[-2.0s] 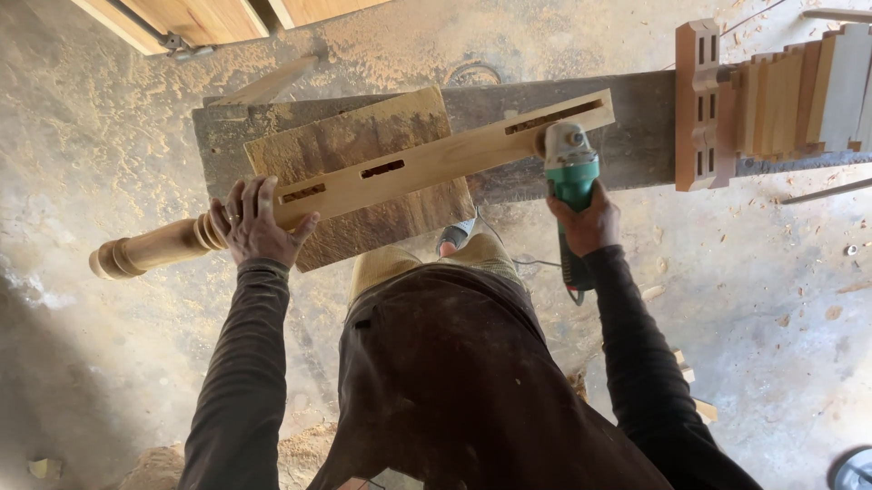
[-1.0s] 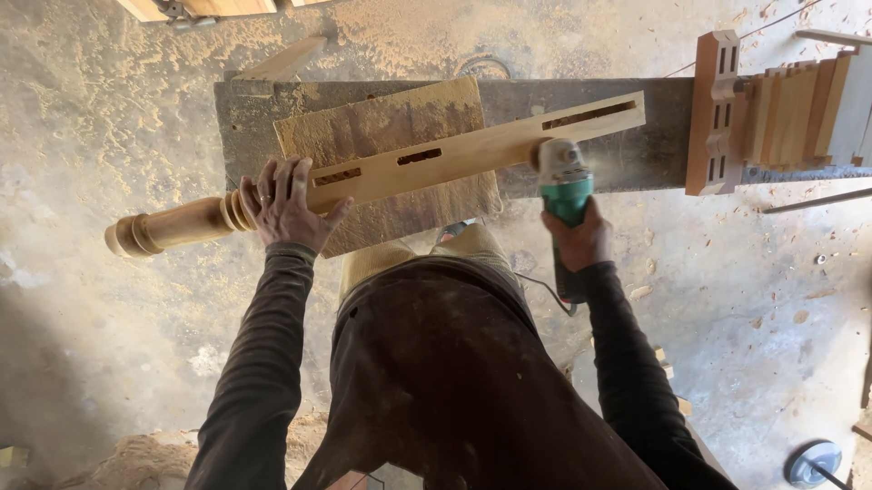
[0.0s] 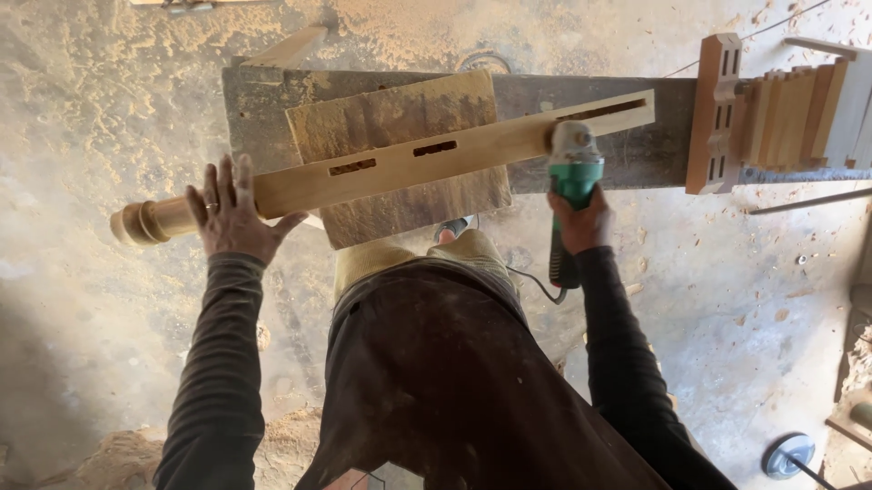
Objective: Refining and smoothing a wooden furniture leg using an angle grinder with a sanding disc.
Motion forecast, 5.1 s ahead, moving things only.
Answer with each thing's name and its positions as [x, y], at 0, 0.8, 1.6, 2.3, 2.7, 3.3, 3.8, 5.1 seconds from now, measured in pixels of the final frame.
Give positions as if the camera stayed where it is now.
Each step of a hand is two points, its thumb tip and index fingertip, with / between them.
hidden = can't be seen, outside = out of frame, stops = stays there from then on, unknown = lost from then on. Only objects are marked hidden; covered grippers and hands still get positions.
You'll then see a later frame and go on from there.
turned wooden furniture leg: [386, 169] [380, 167] [365, 175] [381, 165] [398, 165] [444, 163] [421, 189] [407, 186]
green angle grinder: [575, 181] [342, 229] [322, 233] [515, 176] [617, 149] [699, 203] [678, 219] [616, 181]
left hand: [310, 217]/[239, 154] [254, 225]/[219, 184] [257, 228]/[203, 181] [378, 207]/[324, 143] [380, 208]/[328, 149] [440, 189]/[432, 141] [439, 208]/[412, 159] [425, 212]/[403, 162]
right hand: [550, 197]/[571, 186] [335, 254]/[351, 209] [313, 261]/[331, 217] [496, 197]/[520, 173] [599, 170]/[619, 149] [684, 203]/[682, 202] [670, 224]/[665, 219] [597, 203]/[611, 187]

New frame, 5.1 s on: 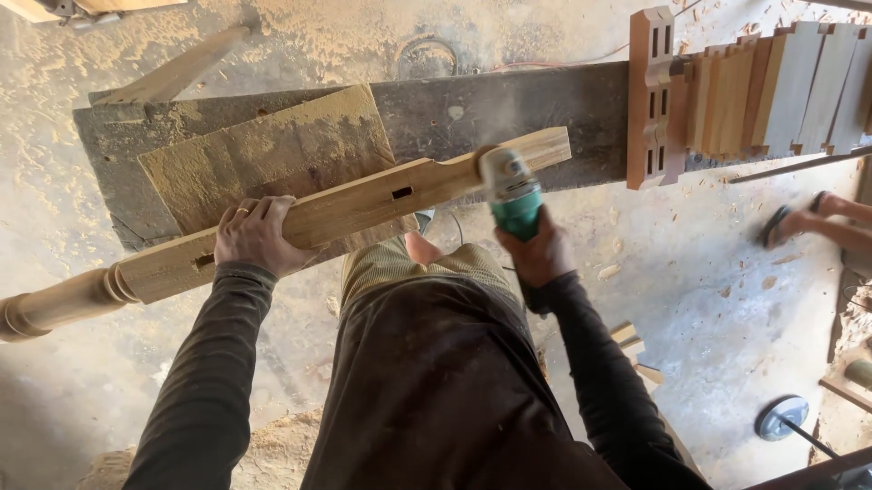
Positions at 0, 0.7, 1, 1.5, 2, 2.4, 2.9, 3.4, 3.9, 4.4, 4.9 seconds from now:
turned wooden furniture leg: [297, 226] [296, 223] [297, 220] [303, 215] [324, 202] [319, 204] [312, 210] [317, 211] [296, 218] [289, 222] [287, 221]
green angle grinder: [516, 208] [485, 219] [496, 204] [556, 194] [466, 217] [469, 211] [557, 188] [472, 234] [351, 270] [431, 253] [346, 258]
left hand: [320, 252]/[290, 201] [321, 250]/[288, 200] [320, 246]/[286, 196] [317, 238]/[278, 196] [320, 231]/[285, 184] [320, 233]/[282, 187] [317, 238]/[281, 192] [253, 261]/[220, 214] [245, 260]/[213, 220] [247, 267]/[218, 219] [245, 262]/[220, 218]
right hand: [495, 235]/[515, 213] [474, 238]/[494, 215] [480, 231]/[499, 208] [534, 210]/[559, 203] [454, 240]/[486, 211] [444, 240]/[479, 202] [533, 205]/[559, 201] [449, 255]/[477, 240] [334, 296]/[366, 262] [407, 274]/[435, 256] [333, 283]/[360, 246]

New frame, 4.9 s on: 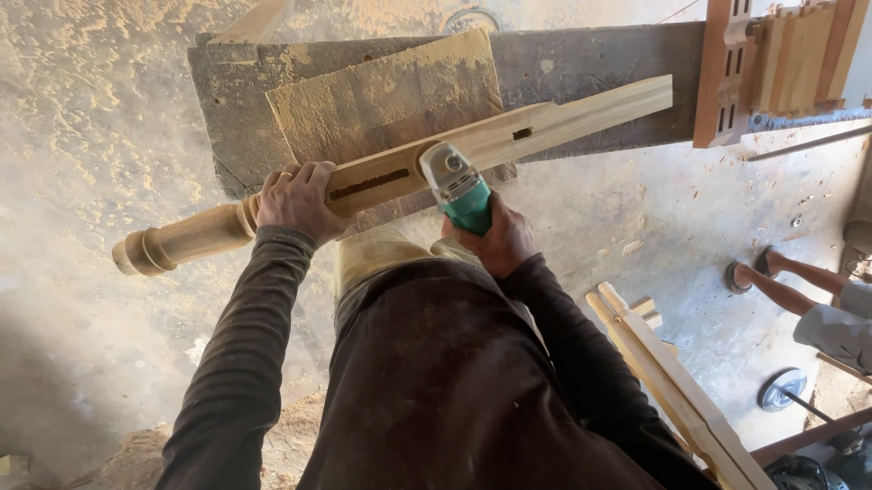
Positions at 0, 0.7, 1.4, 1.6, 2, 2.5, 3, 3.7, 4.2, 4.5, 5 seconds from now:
turned wooden furniture leg: [395, 171] [395, 171] [394, 168] [396, 169] [403, 166] [408, 165] [413, 157] [397, 171] [398, 172] [413, 166] [423, 163]
green angle grinder: [466, 204] [559, 166] [456, 199] [512, 182] [475, 208] [573, 190] [551, 187] [716, 135] [674, 138] [608, 162] [500, 210]
left hand: [353, 212]/[330, 167] [356, 216]/[329, 166] [351, 208]/[328, 166] [350, 213]/[329, 165] [353, 209]/[326, 165] [358, 210]/[330, 163] [357, 207]/[330, 157] [350, 221]/[324, 170] [357, 219]/[324, 168] [338, 226]/[310, 169] [247, 228]/[231, 208]
right hand: [455, 228]/[478, 192] [536, 185]/[555, 173] [445, 229]/[470, 191] [493, 208]/[512, 186] [467, 233]/[491, 201] [548, 209]/[569, 198] [538, 212]/[561, 180] [689, 149]/[700, 146] [651, 159]/[668, 147] [588, 183]/[610, 168] [478, 231]/[503, 214]

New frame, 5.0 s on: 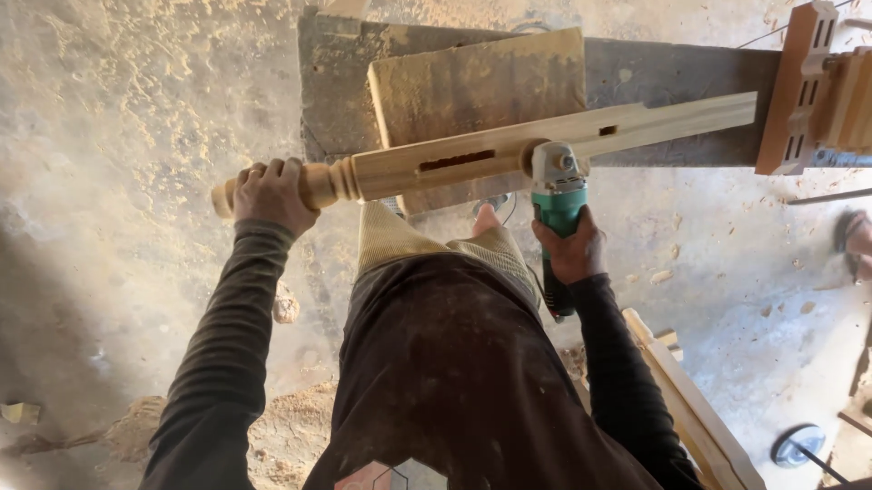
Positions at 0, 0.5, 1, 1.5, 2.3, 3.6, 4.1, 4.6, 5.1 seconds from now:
turned wooden furniture leg: [485, 154] [474, 150] [462, 150] [465, 149] [461, 150] [459, 152] [460, 150] [463, 150] [479, 146]
green angle grinder: [560, 207] [440, 231] [474, 223] [423, 224] [413, 207] [506, 185] [403, 204] [429, 221] [411, 239]
right hand: [537, 224]/[561, 211] [421, 250]/[444, 222] [451, 246]/[478, 224] [407, 249]/[429, 216] [396, 235]/[423, 200] [484, 204]/[506, 188] [385, 230]/[411, 196] [411, 247]/[435, 215] [398, 264]/[425, 220]

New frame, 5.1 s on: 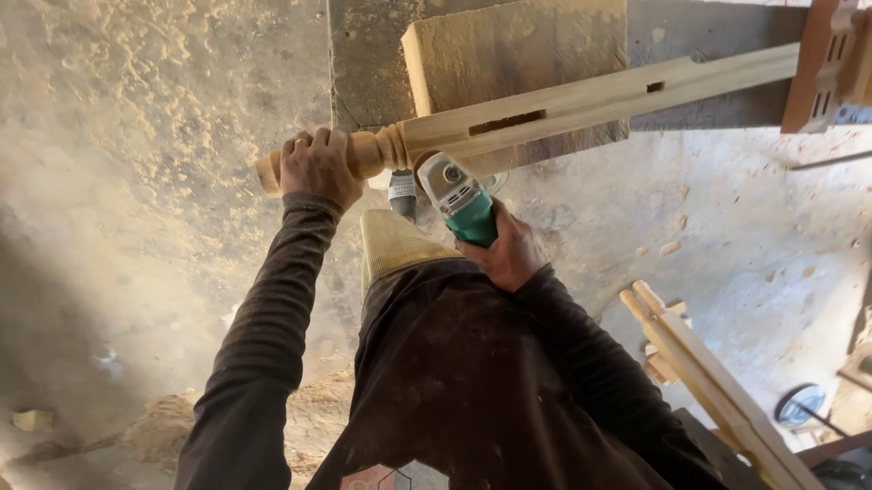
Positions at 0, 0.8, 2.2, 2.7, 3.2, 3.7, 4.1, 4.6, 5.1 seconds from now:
turned wooden furniture leg: [529, 116] [546, 108] [542, 118] [519, 129] [528, 120] [517, 124] [535, 118] [546, 115] [548, 114]
green angle grinder: [469, 215] [501, 190] [482, 190] [619, 153] [462, 177] [509, 173] [593, 155] [689, 125] [797, 103]
left hand: [345, 164]/[339, 140] [350, 161]/[337, 137] [349, 151]/[339, 150] [338, 173]/[331, 149] [345, 165]/[336, 145] [351, 190]/[331, 136] [474, 172]/[435, 94] [470, 165]/[442, 93] [468, 162]/[443, 91]
right hand: [458, 242]/[481, 195] [490, 217]/[517, 182] [478, 216]/[494, 169] [591, 171]/[611, 164] [456, 208]/[471, 166] [497, 203]/[516, 158] [580, 179]/[599, 150] [675, 147]/[692, 133] [771, 114]/[783, 114]

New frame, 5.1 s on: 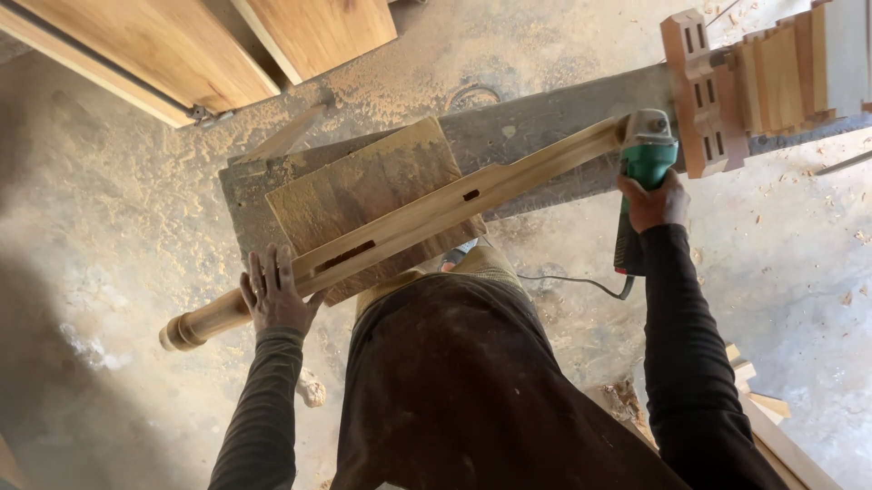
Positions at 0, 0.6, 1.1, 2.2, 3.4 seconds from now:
turned wooden furniture leg: [401, 229] [394, 234] [392, 234] [379, 231] [385, 197]
green angle grinder: [646, 166] [588, 200] [549, 239] [495, 255] [353, 251]
left hand: [328, 289]/[282, 245] [324, 288]/[279, 241] [319, 287]/[281, 241] [295, 287]/[254, 237] [253, 262]/[226, 223]
right hand: [619, 183]/[641, 177] [570, 220]/[591, 207] [537, 259]/[562, 239] [474, 274]/[503, 266] [343, 283]/[372, 245]

